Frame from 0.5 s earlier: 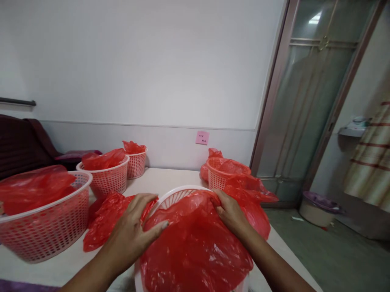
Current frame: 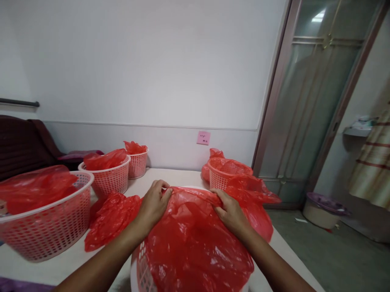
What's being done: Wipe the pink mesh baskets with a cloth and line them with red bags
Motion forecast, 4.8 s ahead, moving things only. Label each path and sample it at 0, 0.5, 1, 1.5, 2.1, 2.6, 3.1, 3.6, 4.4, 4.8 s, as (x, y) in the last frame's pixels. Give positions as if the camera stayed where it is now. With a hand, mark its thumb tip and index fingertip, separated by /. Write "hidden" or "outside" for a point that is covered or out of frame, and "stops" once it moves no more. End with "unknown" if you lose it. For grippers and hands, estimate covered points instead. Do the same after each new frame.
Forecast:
pink mesh basket: (189, 247) (190, 245) (189, 244) (192, 241) (194, 240) (191, 237) (191, 232) (188, 230) (186, 225) (184, 227)
red plastic bag: (196, 242) (195, 238) (195, 237) (198, 233) (200, 232) (198, 228) (197, 218) (193, 216) (187, 210) (185, 211)
left hand: (170, 187)/(170, 191) (172, 186)/(172, 190) (175, 185)/(171, 195) (176, 181)/(171, 188) (177, 179)/(172, 188) (175, 179)/(174, 183) unknown
right hand: (217, 206)/(209, 192) (216, 193)/(210, 189) (212, 195)/(210, 195) (213, 184)/(215, 191) (212, 184)/(213, 189) (217, 188)/(216, 187) (218, 193)/(220, 199) (215, 192)/(214, 196) (211, 191)/(216, 196) (210, 193)/(214, 197)

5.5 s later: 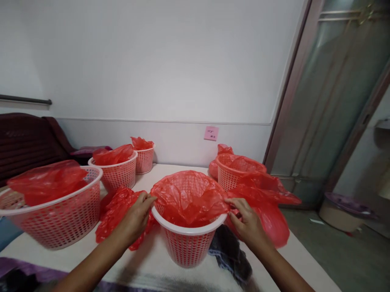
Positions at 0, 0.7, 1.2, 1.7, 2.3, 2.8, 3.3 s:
left hand: (152, 204)/(161, 200) (149, 204)/(148, 208) (164, 214)/(166, 213) (159, 197)/(156, 199) (176, 210)/(176, 215) (178, 213)/(180, 208) (169, 211)/(171, 214)
right hand: (230, 209)/(225, 200) (232, 216)/(228, 217) (234, 224)/(228, 224) (228, 219)/(220, 219) (226, 213)/(223, 218) (226, 210)/(224, 216) (225, 215)/(223, 219)

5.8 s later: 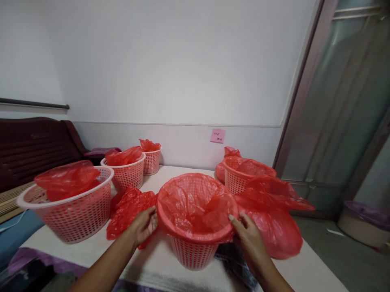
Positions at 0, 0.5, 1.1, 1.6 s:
red plastic bag: (197, 208) (200, 218) (198, 214) (198, 225)
left hand: (158, 199)/(161, 203) (160, 216)/(164, 213) (161, 211)/(163, 222) (164, 232)/(165, 242)
right hand: (230, 212)/(229, 214) (239, 227)/(236, 222) (235, 223)/(233, 221) (244, 243)/(238, 231)

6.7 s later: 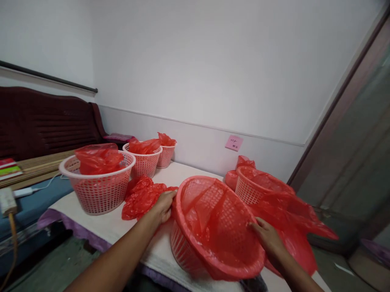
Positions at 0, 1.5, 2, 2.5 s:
pink mesh basket: (211, 230) (199, 228) (195, 221) (194, 221)
red plastic bag: (218, 227) (201, 223) (195, 207) (191, 213)
left hand: (181, 187)/(184, 189) (171, 187)/(170, 192) unknown
right hand: (249, 223)/(245, 224) (243, 223)/(241, 229) (240, 220)/(237, 224) (240, 227)/(234, 224)

